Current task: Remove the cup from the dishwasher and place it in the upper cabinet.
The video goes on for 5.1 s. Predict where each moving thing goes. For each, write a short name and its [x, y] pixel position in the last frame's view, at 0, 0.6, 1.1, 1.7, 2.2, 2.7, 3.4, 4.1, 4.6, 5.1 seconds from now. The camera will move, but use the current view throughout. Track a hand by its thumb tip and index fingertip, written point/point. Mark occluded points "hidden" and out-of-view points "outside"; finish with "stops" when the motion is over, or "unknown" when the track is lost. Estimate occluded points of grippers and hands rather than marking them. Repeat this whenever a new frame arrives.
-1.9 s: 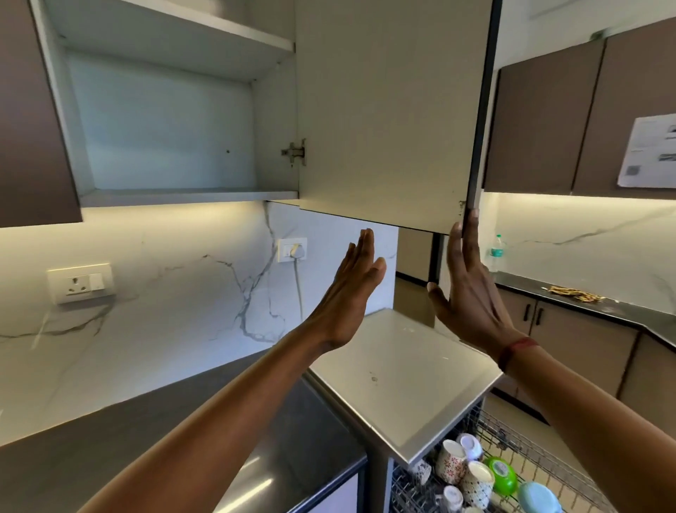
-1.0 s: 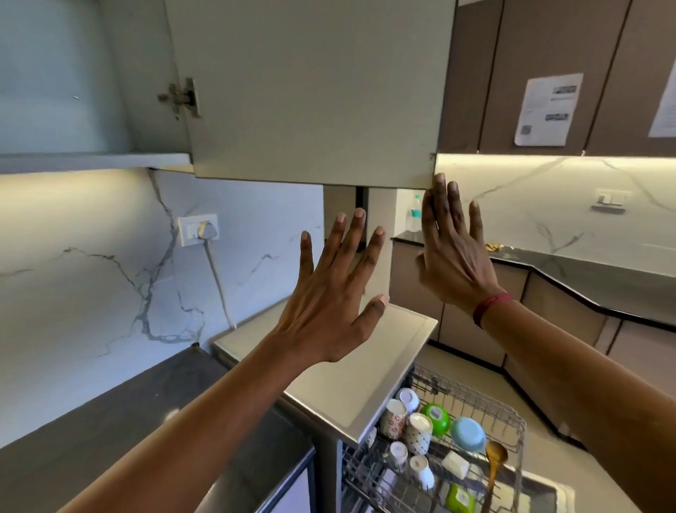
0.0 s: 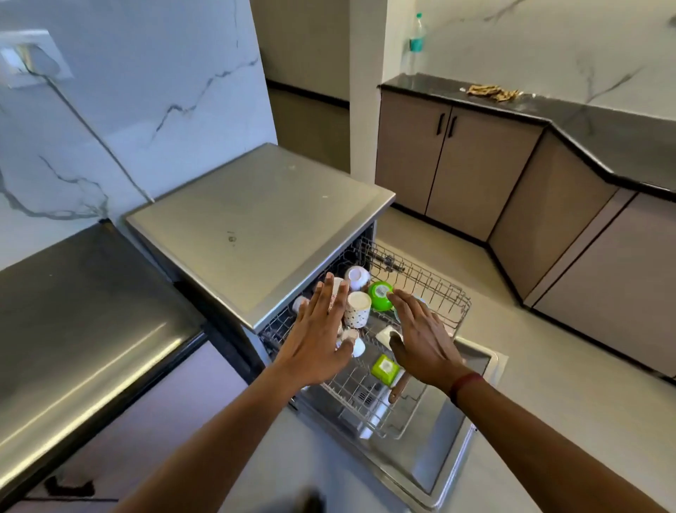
red floral mug: [337, 289] [337, 289] [340, 295] [340, 299] [342, 299] [351, 303] [334, 314] outside outside outside
black geometric patterned mug: [358, 309] [358, 309] [356, 308] [358, 313] [365, 316] [383, 323] [409, 330] [157, 273] outside outside
left hand: [354, 336]/[341, 278] [334, 310]/[333, 276] [337, 293]/[332, 274] [341, 292]/[334, 280] [346, 294]/[335, 277] [360, 297]/[341, 276] [356, 326]/[310, 276] outside unknown
right hand: [395, 336]/[391, 292] [369, 319]/[373, 298] [353, 307]/[367, 286] [348, 310]/[366, 291] [352, 310]/[372, 295] [367, 322]/[391, 299] [394, 345]/[428, 300] [84, 290]/[107, 189] outside outside

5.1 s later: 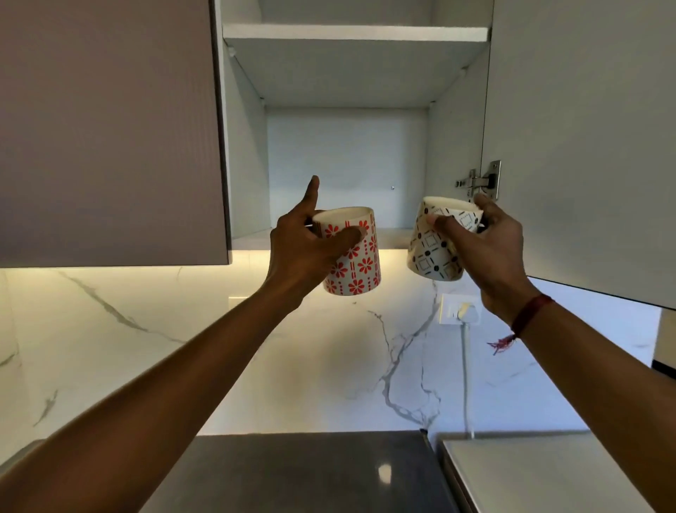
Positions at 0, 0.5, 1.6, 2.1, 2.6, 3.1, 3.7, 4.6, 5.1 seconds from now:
red floral mug: [350, 251] [351, 199] [337, 209] [341, 209] [343, 207] [344, 208] [341, 208] [336, 216] hidden
black geometric patterned mug: [443, 238] [412, 194] [385, 209] [379, 209] [375, 209] [372, 208] [372, 208] [372, 216] hidden
left hand: [360, 222]/[313, 173] [355, 175]/[312, 146] [346, 193]/[313, 163] [353, 202]/[327, 172] [344, 219]/[338, 170] [342, 215]/[340, 178] [341, 209]/[332, 174] [423, 323]/[417, 274] outside
right hand: [431, 213]/[471, 193] [404, 172]/[436, 156] [370, 190]/[402, 186] [369, 213]/[396, 199] [379, 222]/[400, 192] [376, 217]/[378, 200] [382, 211]/[382, 192] [442, 320]/[456, 282] outside

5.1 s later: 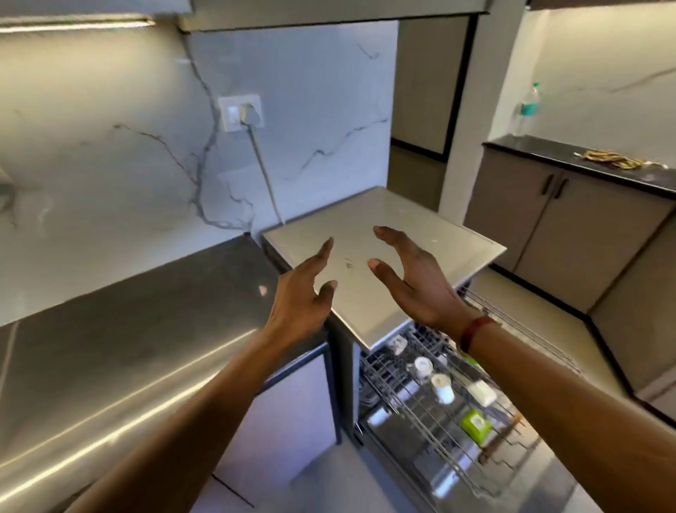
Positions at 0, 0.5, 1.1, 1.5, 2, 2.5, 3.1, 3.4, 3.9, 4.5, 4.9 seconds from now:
small cup with blue flowers: [421, 368] [421, 368] [421, 368] [421, 368] [421, 368] [423, 367] [424, 369] [428, 367] [429, 374] [421, 395] [370, 395]
small white cup with orange motif: [443, 388] [443, 388] [443, 388] [443, 388] [443, 388] [439, 386] [439, 390] [448, 388] [462, 393] [462, 407] [408, 410]
left hand: [334, 284]/[330, 236] [414, 346]/[415, 295] [436, 405]/[435, 367] [435, 384]/[438, 360] [428, 375]/[424, 359] [426, 370]/[418, 351] [431, 373]/[419, 355] [436, 373]/[423, 355] [441, 377]/[422, 365] [434, 399]/[413, 384] [379, 405]/[359, 379]
right hand: [373, 261]/[376, 229] [498, 348]/[500, 324] [492, 415]/[488, 383] [483, 413]/[473, 383] [465, 393]/[455, 372] [445, 389]/[435, 365] [443, 395]/[439, 372] [448, 393]/[449, 370] [459, 396]/[467, 373] [454, 406]/[470, 387] [396, 407]/[413, 387]

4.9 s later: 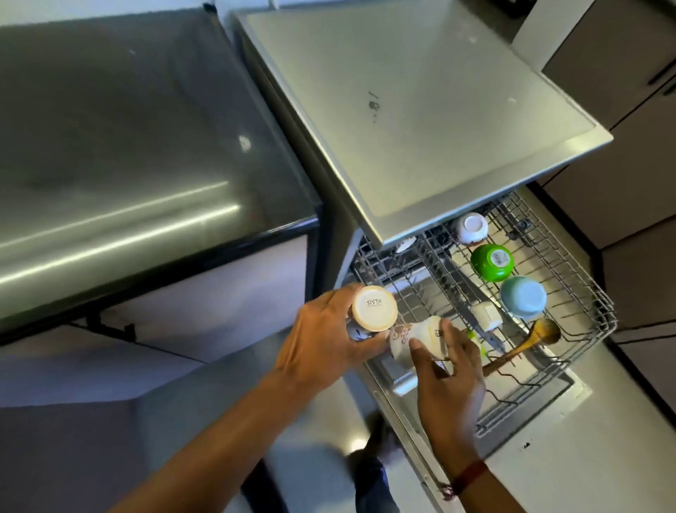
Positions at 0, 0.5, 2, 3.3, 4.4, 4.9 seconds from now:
small cup with blue flowers: [372, 312] [48, 225] hidden hidden hidden hidden
small white cup with orange motif: [419, 341] [244, 291] hidden hidden hidden hidden
left hand: [386, 335]/[362, 288] [74, 273]/[34, 191] unknown
right hand: [409, 338]/[439, 314] [237, 312]/[251, 232] unknown

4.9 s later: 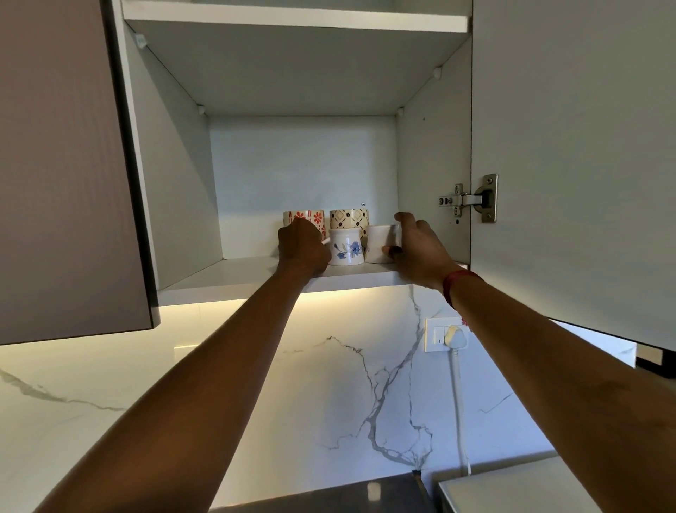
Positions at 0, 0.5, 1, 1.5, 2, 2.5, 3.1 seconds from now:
left hand: [326, 251]/[308, 230] [378, 353]/[386, 317] outside outside unknown
right hand: [388, 249]/[396, 215] [436, 374]/[444, 327] outside outside unknown

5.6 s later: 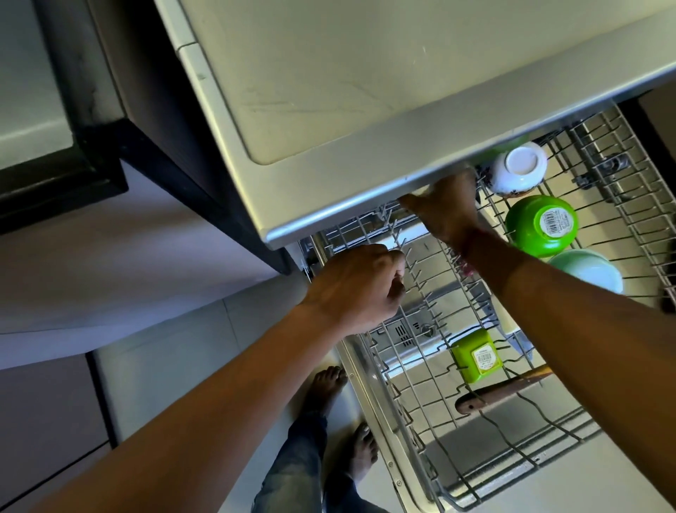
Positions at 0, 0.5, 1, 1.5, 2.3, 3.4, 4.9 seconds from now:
white cup with brown patterned rim: [423, 191] [494, 285] hidden hidden hidden hidden hidden
left hand: [399, 280]/[400, 270] [397, 342]/[402, 320] unknown
right hand: [396, 199]/[422, 172] [458, 312]/[515, 245] unknown

